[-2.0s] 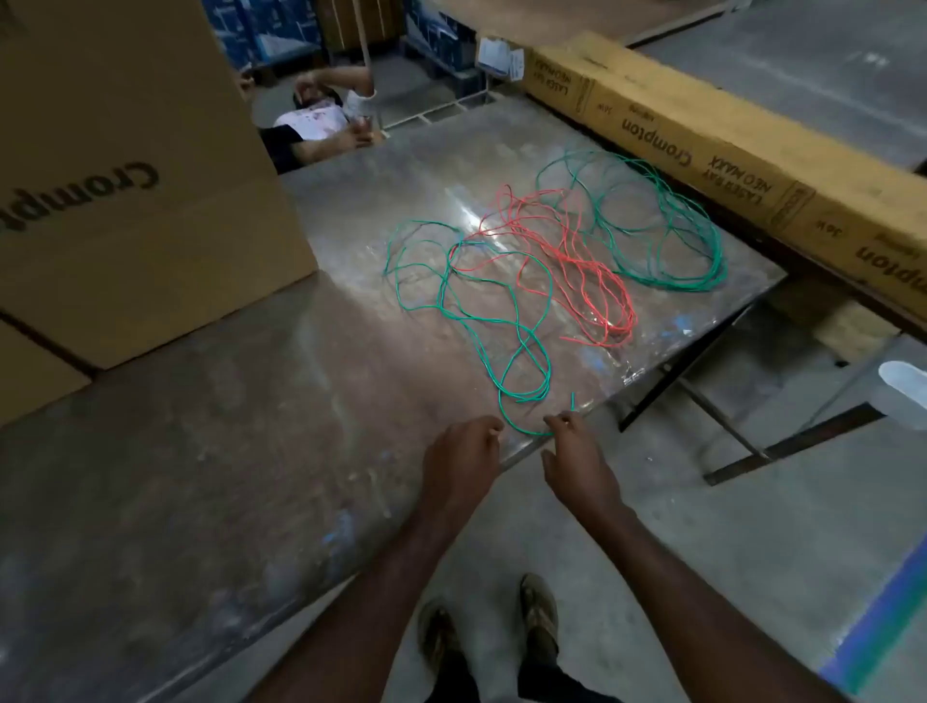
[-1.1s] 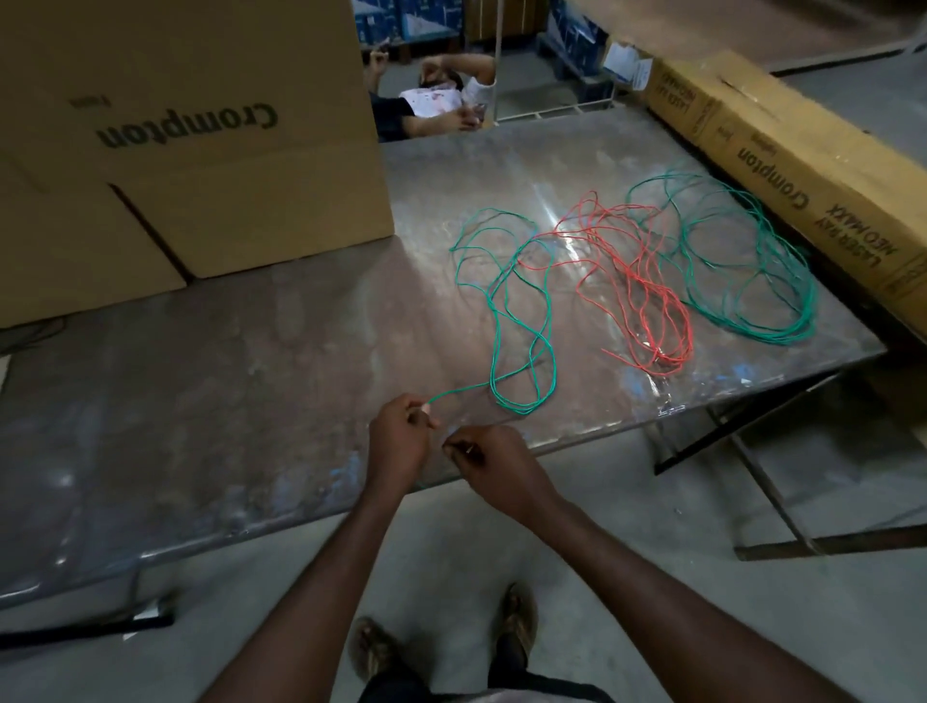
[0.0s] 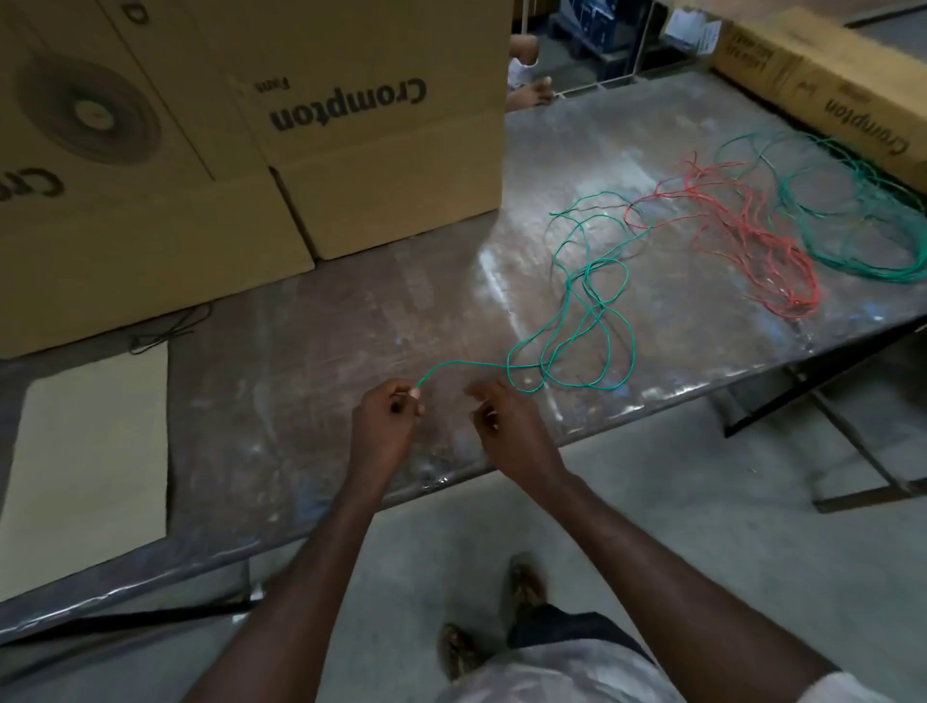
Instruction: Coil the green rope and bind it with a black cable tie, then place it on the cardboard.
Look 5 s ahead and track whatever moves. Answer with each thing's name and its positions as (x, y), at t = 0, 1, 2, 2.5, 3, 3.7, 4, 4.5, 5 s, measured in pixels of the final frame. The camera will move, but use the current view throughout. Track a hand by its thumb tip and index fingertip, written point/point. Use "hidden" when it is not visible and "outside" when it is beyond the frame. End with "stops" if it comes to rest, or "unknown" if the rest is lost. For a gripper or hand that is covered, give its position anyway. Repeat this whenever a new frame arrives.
green rope: (579, 307) (590, 285) (501, 321) (498, 321) (470, 355) (473, 366) (474, 366) (424, 365) (429, 364)
left hand: (412, 395)/(421, 398) (495, 364)/(495, 330) (296, 401)/(300, 357) (151, 378)/(167, 391) (109, 369)/(98, 368) (295, 385)/(319, 386) (269, 372)/(275, 400) (37, 406)/(42, 413) (216, 345)/(237, 362)
right hand: (486, 415)/(469, 393) (577, 363)/(566, 353) (321, 385)/(305, 374) (354, 353)/(351, 356) (357, 378)/(356, 377) (334, 371)/(336, 362) (336, 353)/(337, 347) (424, 341)/(427, 340) (270, 377)/(260, 354)

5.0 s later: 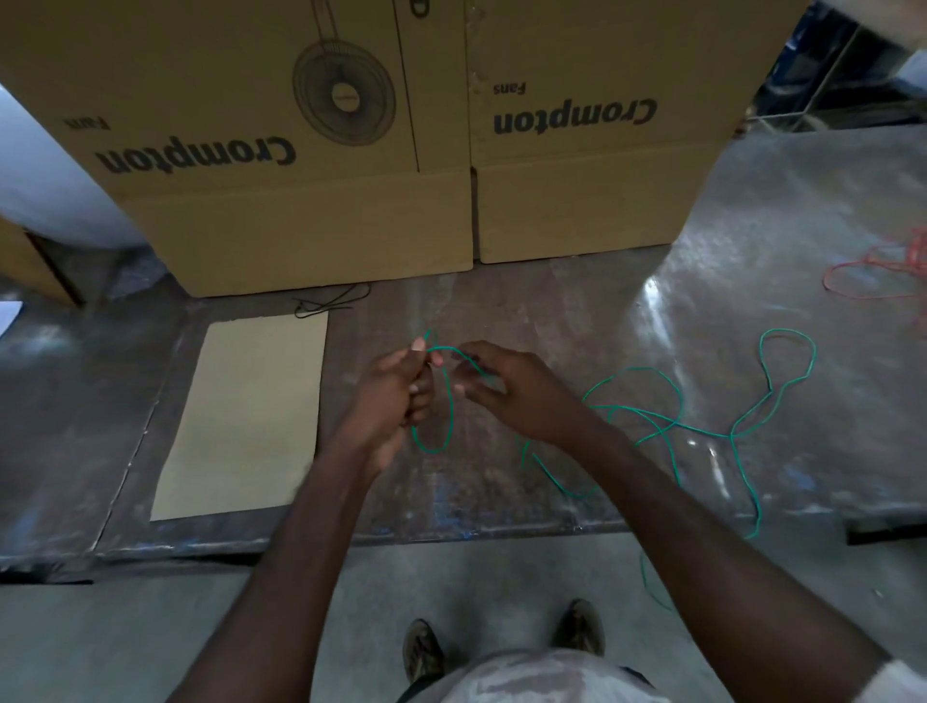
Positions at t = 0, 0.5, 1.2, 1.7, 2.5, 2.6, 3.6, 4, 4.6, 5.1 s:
green rope: (637, 415) (603, 447) (637, 425) (631, 425) (637, 468) (643, 465) (620, 480) (606, 449) (514, 402) (594, 455)
left hand: (420, 342)/(437, 364) (304, 344)/(309, 331) (430, 412)/(447, 400) (487, 360)/(530, 321) (480, 368)/(485, 370) (506, 388)/(517, 382) (430, 280)/(437, 249) (524, 414)/(554, 398) (348, 248)/(356, 210) (462, 397)/(466, 417)
right hand: (461, 386)/(454, 359) (565, 411)/(579, 429) (643, 320)/(630, 329) (608, 327)/(600, 337) (539, 393)/(531, 392) (557, 367)/(550, 364) (514, 427)/(495, 406) (557, 357)/(556, 351) (532, 428)/(512, 414) (573, 367)/(561, 371)

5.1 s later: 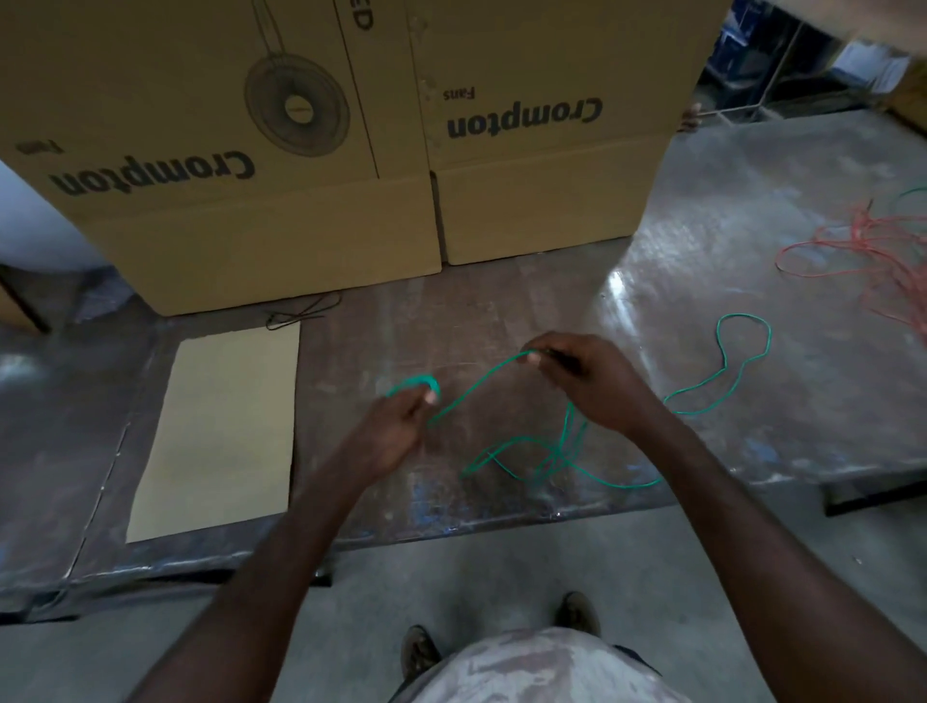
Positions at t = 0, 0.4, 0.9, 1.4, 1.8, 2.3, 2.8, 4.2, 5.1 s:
green rope: (562, 442) (467, 415) (432, 392) (428, 380) (435, 448) (461, 417) (366, 287) (474, 417) (443, 323)
left hand: (432, 395)/(438, 415) (457, 394)/(498, 368) (358, 265)/(365, 235) (440, 390)/(456, 374) (443, 419)/(468, 408) (444, 396)/(484, 359) (330, 251)/(343, 215) (464, 382)/(513, 377) (459, 326)/(469, 318)
right hand: (535, 358)/(524, 363) (528, 356)/(519, 356) (488, 452)/(460, 433) (523, 432)/(499, 418) (558, 378)/(548, 370) (530, 378)/(519, 366) (482, 482)/(498, 484) (527, 356)/(542, 367) (497, 413)/(489, 407)

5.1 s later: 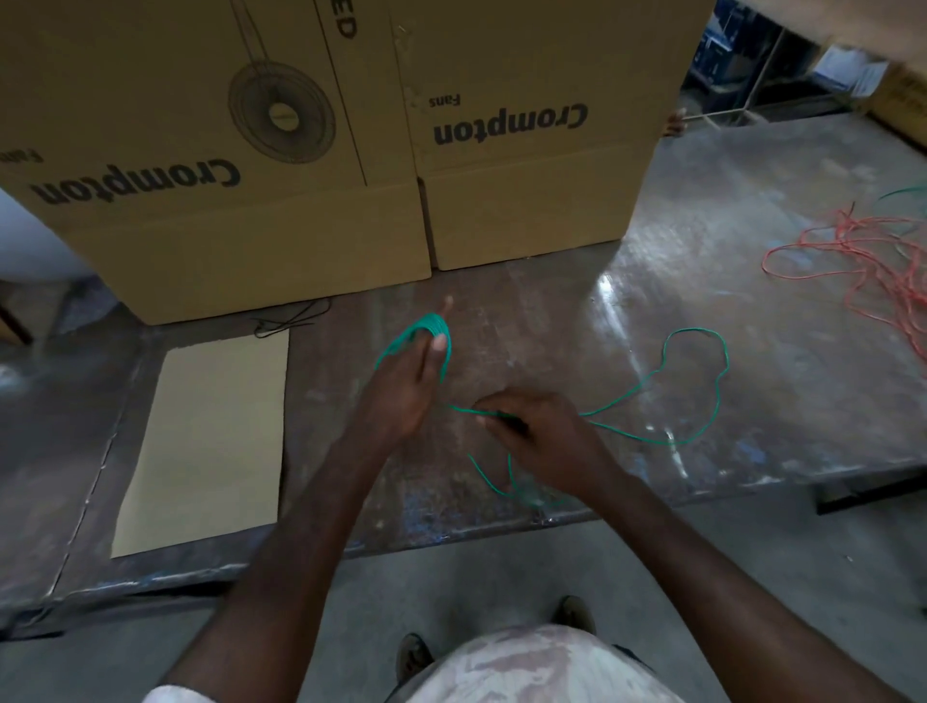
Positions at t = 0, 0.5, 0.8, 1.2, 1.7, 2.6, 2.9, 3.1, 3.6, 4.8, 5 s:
green rope: (429, 330) (460, 423) (411, 362) (386, 303) (409, 370) (451, 418) (397, 321) (383, 313) (432, 386) (410, 350) (439, 401)
left hand: (445, 333)/(456, 324) (459, 395)/(507, 400) (398, 334)/(434, 300) (381, 291)/(367, 255) (436, 375)/(437, 349) (440, 389)/(488, 365) (372, 285)/(385, 246) (380, 303)/(369, 268) (439, 376)/(455, 367) (423, 344)/(427, 324) (438, 378)/(454, 358)
right hand: (485, 419)/(476, 414) (529, 339)/(515, 329) (512, 399)/(481, 368) (458, 461)/(442, 428) (546, 408)/(530, 402) (545, 364)/(543, 360) (464, 433)/(461, 438) (472, 426)/(474, 435) (492, 386)/(494, 382) (508, 405)/(505, 408) (529, 366)/(523, 368)

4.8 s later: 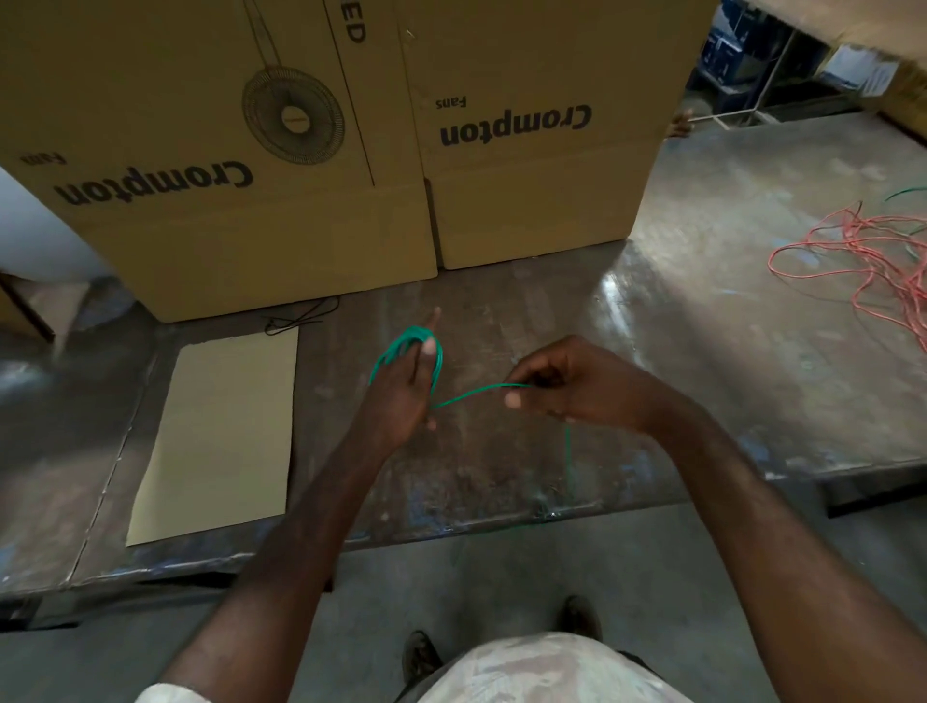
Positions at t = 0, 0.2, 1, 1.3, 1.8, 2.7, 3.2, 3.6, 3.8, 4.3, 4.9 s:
green rope: (417, 345) (444, 395) (389, 327) (387, 301) (449, 440) (393, 315) (445, 382) (466, 433) (450, 412) (486, 365) (585, 382)
left hand: (429, 339)/(434, 321) (444, 372)/(459, 354) (367, 287)/(390, 253) (375, 279)/(370, 240) (453, 395)/(476, 398) (362, 278)/(369, 238) (450, 368)/(464, 369) (467, 390)/(525, 390) (444, 368)/(510, 360) (468, 332)/(505, 309) (545, 348)/(580, 336)
right hand: (511, 398)/(509, 401) (533, 360)/(526, 363) (493, 412)/(479, 402) (475, 454)/(447, 434) (530, 346)/(524, 340) (471, 452)/(467, 455) (530, 387)/(523, 378) (528, 359)/(530, 357) (525, 364)/(517, 355) (541, 410)/(526, 398) (638, 413)/(626, 397)

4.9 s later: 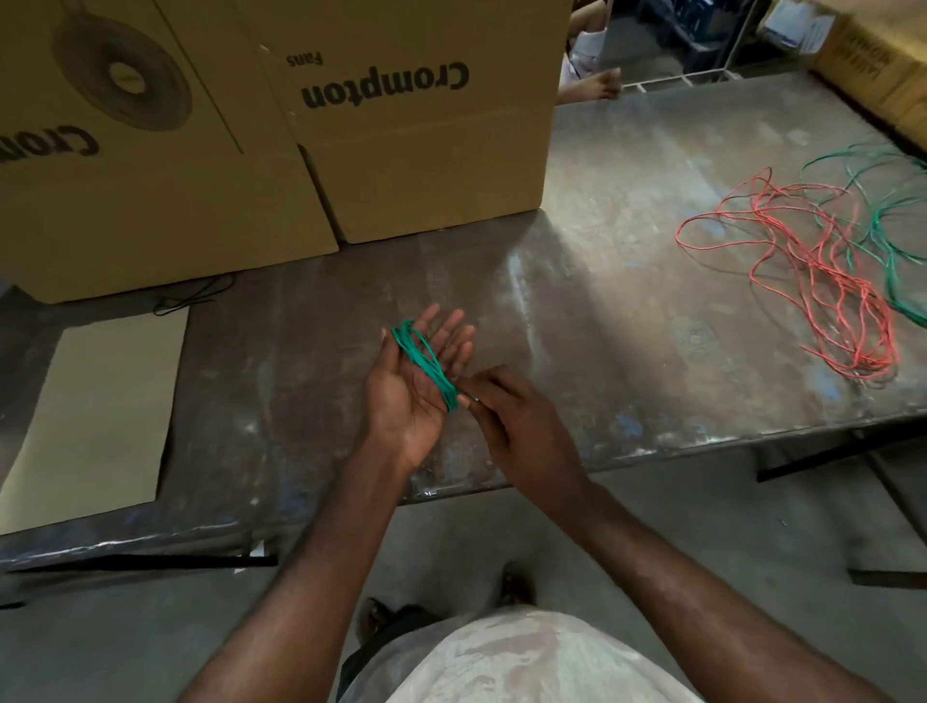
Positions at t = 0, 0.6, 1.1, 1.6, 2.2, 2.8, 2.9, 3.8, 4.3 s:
green rope: (426, 364) (441, 347) (251, 364) (155, 393) (122, 340) (99, 338) (101, 338) (112, 298) (128, 292)
black cable tie: (185, 300) (185, 300) (185, 300) (185, 300) (185, 300) (178, 303) (179, 303) (106, 301) (118, 288)
left hand: (389, 329)/(435, 315) (419, 341)/(456, 352) (245, 357)/(272, 365) (147, 344)/(160, 369) (91, 321)/(92, 333) (76, 312)/(79, 322) (79, 310)/(84, 320) (86, 272)/(90, 277) (106, 268)/(110, 263)
right hand: (470, 395)/(461, 379) (428, 388)/(444, 379) (242, 361)/(262, 349) (166, 355)/(159, 348) (135, 298)/(135, 310) (197, 306)/(195, 307) (199, 306)/(199, 308) (122, 295)/(126, 298) (137, 277)/(141, 290)

